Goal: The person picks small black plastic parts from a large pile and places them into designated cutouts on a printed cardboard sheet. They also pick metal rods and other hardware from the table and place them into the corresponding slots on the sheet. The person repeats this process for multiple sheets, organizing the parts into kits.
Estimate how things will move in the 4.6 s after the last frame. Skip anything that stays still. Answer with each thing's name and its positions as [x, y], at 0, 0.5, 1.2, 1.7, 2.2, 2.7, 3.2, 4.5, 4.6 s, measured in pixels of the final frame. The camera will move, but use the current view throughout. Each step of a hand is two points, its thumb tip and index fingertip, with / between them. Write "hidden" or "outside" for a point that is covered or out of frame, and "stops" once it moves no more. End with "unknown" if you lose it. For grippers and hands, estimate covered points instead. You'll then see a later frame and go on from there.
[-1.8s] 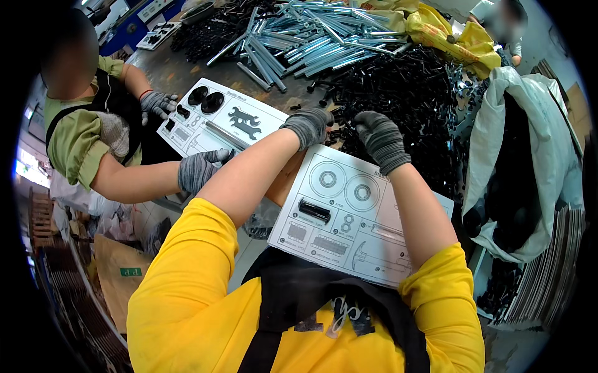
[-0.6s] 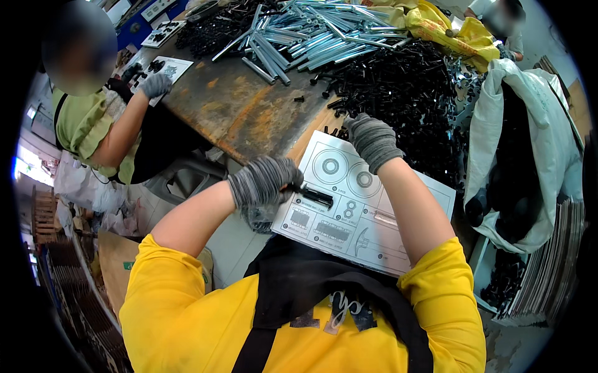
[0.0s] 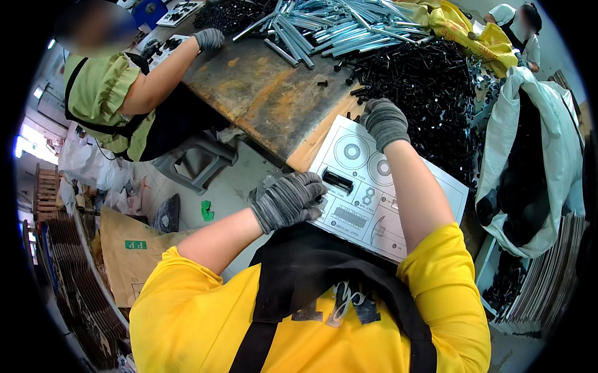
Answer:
printed cardboard kit sheet: [381, 192] [381, 192] [381, 192] [392, 201] [390, 200] [390, 202] [389, 200] [378, 199] [378, 199]
left hand: [317, 207]/[322, 192] [317, 211]/[322, 194] [318, 214]/[325, 195] [310, 208]/[313, 183] [322, 195]/[322, 175] [319, 191]/[323, 173] [317, 184]/[318, 166] [355, 154]/[358, 131] [346, 124]/[343, 106]
right hand: [362, 115]/[367, 112] [333, 205]/[332, 195] [333, 220]/[333, 209] [459, 203]/[474, 192] [492, 207]/[498, 199] [502, 208]/[508, 203] [505, 199]/[512, 192] [386, 173]/[392, 157] [397, 179]/[405, 160]

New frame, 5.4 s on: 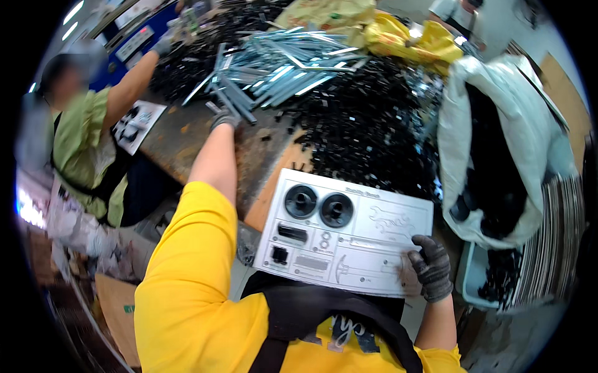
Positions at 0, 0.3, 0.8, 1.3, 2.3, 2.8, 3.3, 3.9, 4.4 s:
silver metal rod: [214, 108] [208, 109] [207, 112] [388, 244] stops
left hand: [236, 117]/[227, 111] [213, 123]/[205, 124] [207, 127]/[206, 130] [363, 248]/[360, 238] [344, 233]/[349, 223] [338, 229]/[346, 222] [333, 232]/[342, 224] [355, 209]/[360, 197] [396, 148]/[400, 136]
right hand: [410, 255]/[416, 241] [463, 270]/[468, 262] [471, 245]/[480, 238] [468, 245]/[475, 240] [483, 266]/[490, 253] [395, 265]/[402, 251] [385, 277]/[394, 264] [424, 199]/[426, 184] [451, 168]/[458, 159]

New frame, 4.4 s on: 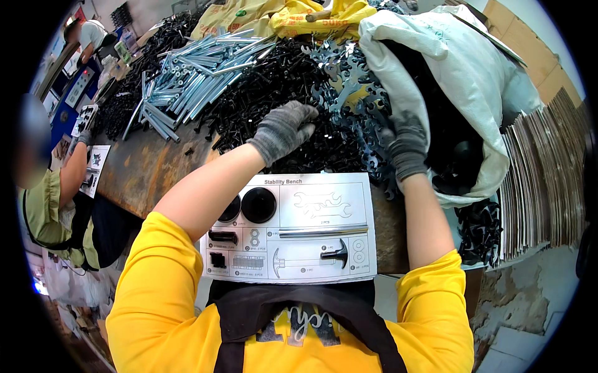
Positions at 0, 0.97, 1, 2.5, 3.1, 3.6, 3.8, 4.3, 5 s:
printed cardboard kit sheet: [289, 228] [289, 228] [289, 228] [289, 228] [289, 228] [289, 228] [289, 228] [283, 228] [243, 232]
bunch of short black bolts: [218, 260] [218, 260] [218, 260] [218, 260] [218, 260] [218, 260] [218, 260] [218, 260] [172, 257]
round black plastic foot: [229, 208] [229, 208] [229, 208] [229, 208] [229, 208] [229, 208] [229, 208] [229, 208] [179, 208]
round black plastic foot: [259, 205] [259, 205] [259, 205] [259, 205] [259, 205] [259, 205] [259, 205] [259, 205] [211, 209]
silver metal rod: [323, 230] [323, 230] [323, 230] [323, 230] [323, 230] [323, 230] [323, 230] [323, 230] [273, 238]
black T-shaped handle: [337, 254] [337, 254] [337, 254] [337, 254] [337, 254] [337, 254] [337, 254] [337, 254] [286, 262]
flat silver wrench: hidden [320, 108] [313, 128] [318, 201] [307, 195] [306, 194] [316, 197] [316, 197] [272, 203]
flat silver wrench: hidden [346, 185] [332, 193] [325, 210] [325, 210] [325, 210] [325, 210] [325, 210] [283, 217]
left hand: [313, 128]/[316, 114] [310, 112]/[313, 102] [306, 122]/[311, 111] [245, 208]/[246, 190] [196, 252]/[189, 237] [197, 254]/[191, 241] [201, 263]/[195, 243] [203, 265]/[201, 248] [160, 251]/[177, 240]
right hand: [388, 134]/[396, 122] [341, 188]/[346, 180] [335, 195]/[338, 185] [376, 235]/[377, 224] [306, 204]/[315, 189] [304, 204]/[313, 189] [324, 203]/[330, 189] [372, 229]/[370, 216] [333, 242]/[325, 223]

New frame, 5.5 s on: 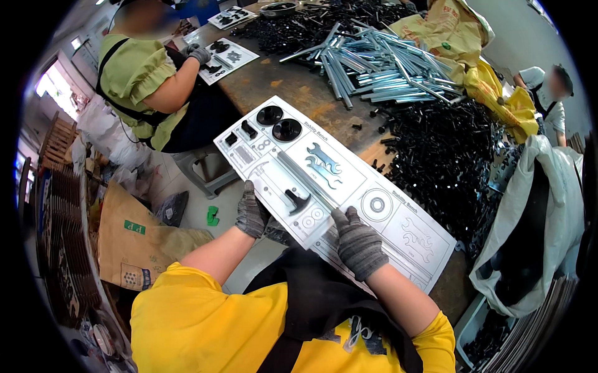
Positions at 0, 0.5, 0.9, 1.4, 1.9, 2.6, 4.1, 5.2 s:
printed cardboard kit sheet: [292, 172] [274, 127] [272, 120] [231, 65] stops
printed cardboard kit sheet: [385, 238] [385, 238] [367, 232] [383, 243] stops
bunch of short black bolts: [231, 139] [222, 105] [230, 97] [237, 101] [237, 101] [237, 101] [237, 101] hidden
round black plastic foot: [270, 116] [256, 87] [261, 81] [267, 82] [267, 82] [267, 82] [267, 82] hidden
round black plastic foot: [287, 130] [268, 96] [271, 91] [276, 91] [276, 91] [276, 91] [276, 91] hidden
silver metal rod: [306, 180] [283, 135] [280, 126] [284, 126] [284, 126] [284, 126] [284, 126] hidden
black T-shaped handle: [297, 201] [273, 150] [270, 140] [275, 140] [275, 140] [275, 140] [275, 140] hidden
flat silver wrench: [324, 158] [299, 118] [296, 111] [300, 110] [300, 110] [300, 110] [300, 110] hidden
flat silver wrench: [323, 172] [297, 127] [293, 119] [299, 120] [299, 120] [299, 120] [299, 120] hidden
left hand: [248, 179]/[264, 172] [240, 137]/[251, 133] [249, 133]/[244, 122] [331, 196]/[334, 178] [386, 221]/[398, 203] [379, 231]/[391, 212] [364, 179]/[371, 169] [352, 185]/[357, 183]
right hand: [341, 235]/[340, 211] [364, 230]/[361, 209] [439, 270]/[447, 257] [445, 280]/[453, 270] [464, 250]/[470, 238] [494, 254]/[500, 237] [406, 210]/[411, 198] [421, 191]/[424, 186]

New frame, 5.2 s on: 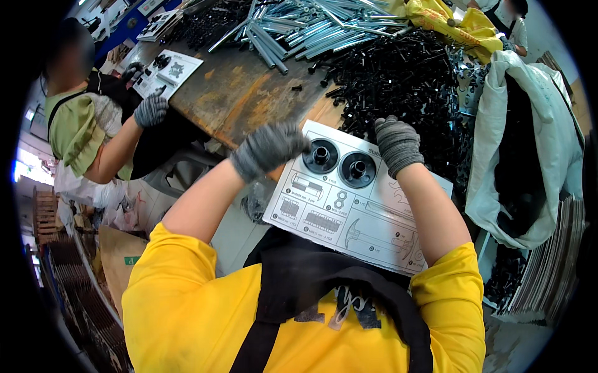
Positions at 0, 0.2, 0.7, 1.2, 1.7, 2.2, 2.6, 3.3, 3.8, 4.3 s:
long black bolt: hidden hidden hidden hidden hidden hidden hidden hidden [282, 83] [290, 179]
left hand: [303, 150]/[308, 146] [288, 201]/[290, 195] [292, 212]/[294, 201] [284, 200]/[288, 186] [279, 219]/[287, 200] [290, 223]/[295, 204] [292, 223]/[295, 202] [332, 76]/[323, 69] [285, 68]/[289, 67] [283, 182]/[280, 176]
right hand: [385, 135]/[388, 128] [387, 140]/[386, 125] [351, 156]/[351, 149] [301, 205]/[300, 194] [304, 226]/[310, 214] [304, 228]/[307, 215] [316, 228]/[317, 213] [365, 99]/[378, 88] [354, 125]/[358, 117] [332, 213]/[338, 200]

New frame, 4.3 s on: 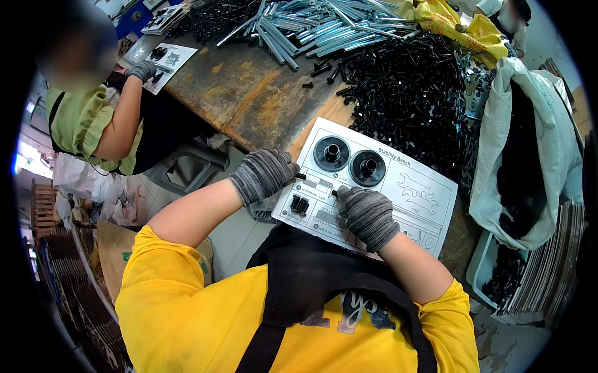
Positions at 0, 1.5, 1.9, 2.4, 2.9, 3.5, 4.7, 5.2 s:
long black bolt: [300, 175] [317, 182] stops
long black bolt: [335, 193] [321, 187] stops
silver metal rod: hidden hidden hidden hidden hidden [279, 47] [414, 220] [409, 219]
left hand: [293, 179]/[289, 172] [304, 189]/[309, 177] [308, 163]/[309, 149] [357, 102]/[360, 86] [364, 87]/[363, 75] [298, 54]/[278, 47] [390, 217]/[395, 206] [367, 202]/[375, 190]
right hand: [341, 211]/[347, 198] [332, 193]/[337, 181] [354, 206]/[356, 190] [466, 216]/[471, 205] [465, 214]/[470, 206] [472, 231]/[476, 226] unknown

